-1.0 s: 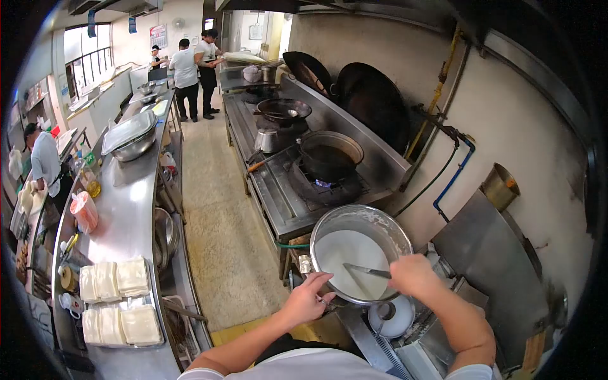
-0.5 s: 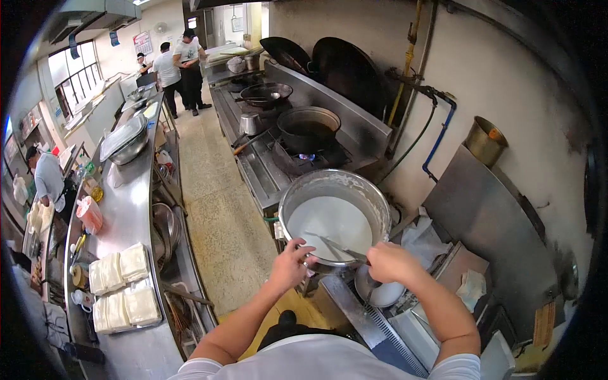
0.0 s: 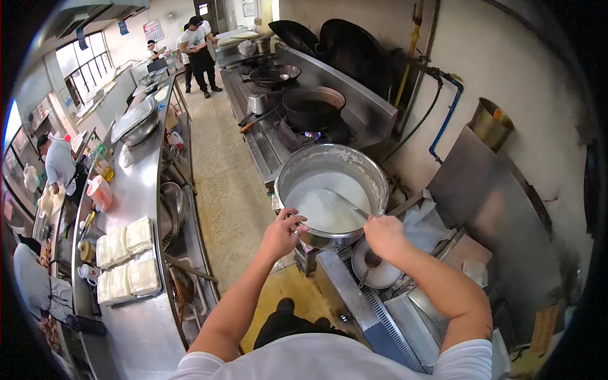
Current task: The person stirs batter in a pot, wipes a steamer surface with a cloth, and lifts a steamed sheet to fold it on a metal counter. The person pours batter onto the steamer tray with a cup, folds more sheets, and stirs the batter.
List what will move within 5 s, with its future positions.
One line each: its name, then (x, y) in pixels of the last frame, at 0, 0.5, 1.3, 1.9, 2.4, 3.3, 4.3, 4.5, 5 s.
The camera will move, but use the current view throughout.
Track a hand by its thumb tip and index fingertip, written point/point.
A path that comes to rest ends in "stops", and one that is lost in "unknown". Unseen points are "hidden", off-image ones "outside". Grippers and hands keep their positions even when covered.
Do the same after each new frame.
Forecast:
long-handled metal ladle: (352, 207) (340, 225) (334, 221) (347, 208) (325, 211) (335, 204) (352, 218) (337, 227) (339, 216)
right hand: (372, 233)/(375, 228) (371, 236)/(371, 236) (367, 230)/(378, 236) (371, 236)/(374, 238) (353, 241)/(356, 242) (354, 243)/(358, 232) (379, 237)/(382, 239) (356, 231)/(364, 236) (361, 243)/(363, 254)

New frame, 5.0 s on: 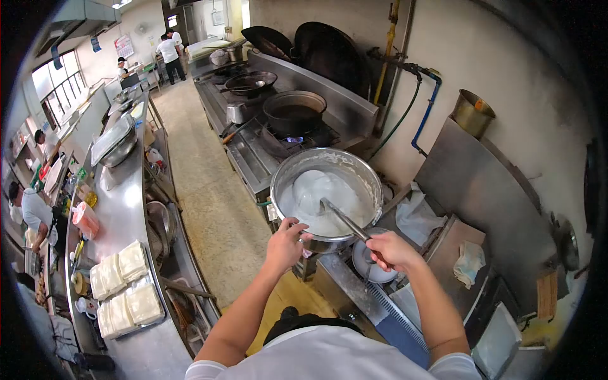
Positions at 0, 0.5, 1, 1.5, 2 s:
long-handled metal ladle: (344, 219) (363, 205) (355, 212) (350, 238) (336, 215)
right hand: (368, 243)/(372, 253) (388, 257)/(390, 248) (381, 236)/(383, 234) (388, 243)/(390, 242) (355, 245)/(360, 240)

